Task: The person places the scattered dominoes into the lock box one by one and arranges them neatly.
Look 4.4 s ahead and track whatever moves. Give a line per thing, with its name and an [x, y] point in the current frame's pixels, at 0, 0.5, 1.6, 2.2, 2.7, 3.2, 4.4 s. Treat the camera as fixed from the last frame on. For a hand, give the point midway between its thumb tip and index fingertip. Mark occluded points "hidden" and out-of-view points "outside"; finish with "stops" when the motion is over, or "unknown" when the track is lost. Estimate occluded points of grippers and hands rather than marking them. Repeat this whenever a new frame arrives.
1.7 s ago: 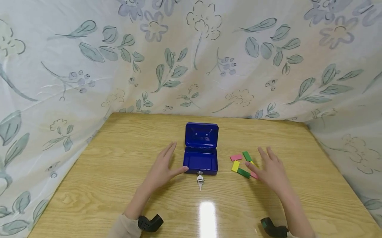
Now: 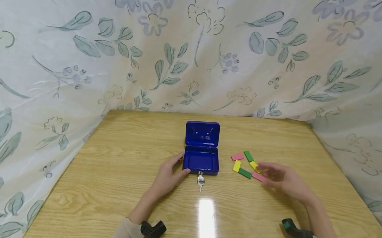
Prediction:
pink domino: [259, 177] [259, 179] [258, 180] [258, 180] [257, 180] [258, 178] [239, 163]
right hand: [261, 174] [261, 178] [260, 179] [260, 178] [260, 177] [260, 176] [240, 164]

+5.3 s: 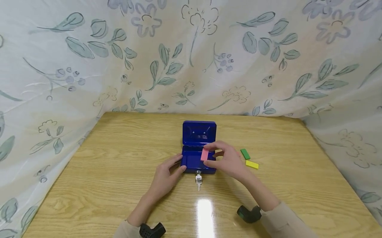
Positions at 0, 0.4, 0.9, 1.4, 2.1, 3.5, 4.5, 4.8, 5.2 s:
pink domino: [205, 155] [201, 152] [196, 154] [189, 157] [183, 161] [187, 157] stops
right hand: [205, 156] [201, 153] [197, 155] [189, 159] [184, 162] [187, 157] [188, 156] [191, 154] [194, 154]

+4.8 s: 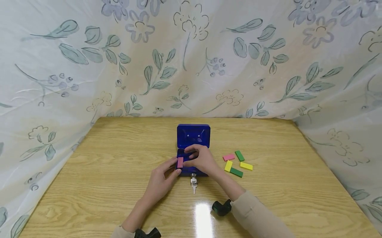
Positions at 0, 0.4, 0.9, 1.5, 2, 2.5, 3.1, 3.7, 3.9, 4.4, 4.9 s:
right hand: [185, 158] [187, 158] [190, 157] [195, 157] [199, 158] [210, 158] [230, 156] [235, 161] [233, 162] stops

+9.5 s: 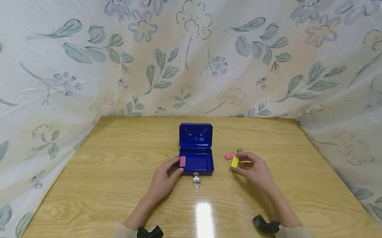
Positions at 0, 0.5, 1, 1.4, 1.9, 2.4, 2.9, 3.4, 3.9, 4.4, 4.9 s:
yellow domino: [235, 162] [233, 162] [232, 162] [228, 162] [221, 161] [214, 159] [209, 159] [205, 158] [198, 158] [196, 159] [191, 161]
right hand: [237, 163] [235, 163] [234, 163] [228, 165] [223, 162] [216, 161] [210, 160] [206, 158] [200, 159] [198, 160] [193, 161]

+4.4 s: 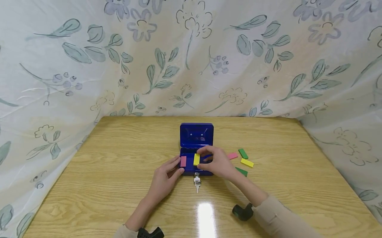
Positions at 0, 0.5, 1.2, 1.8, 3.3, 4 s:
yellow domino: [196, 159] [192, 161] [188, 160] stops
right hand: [198, 161] [193, 161] [190, 160] stops

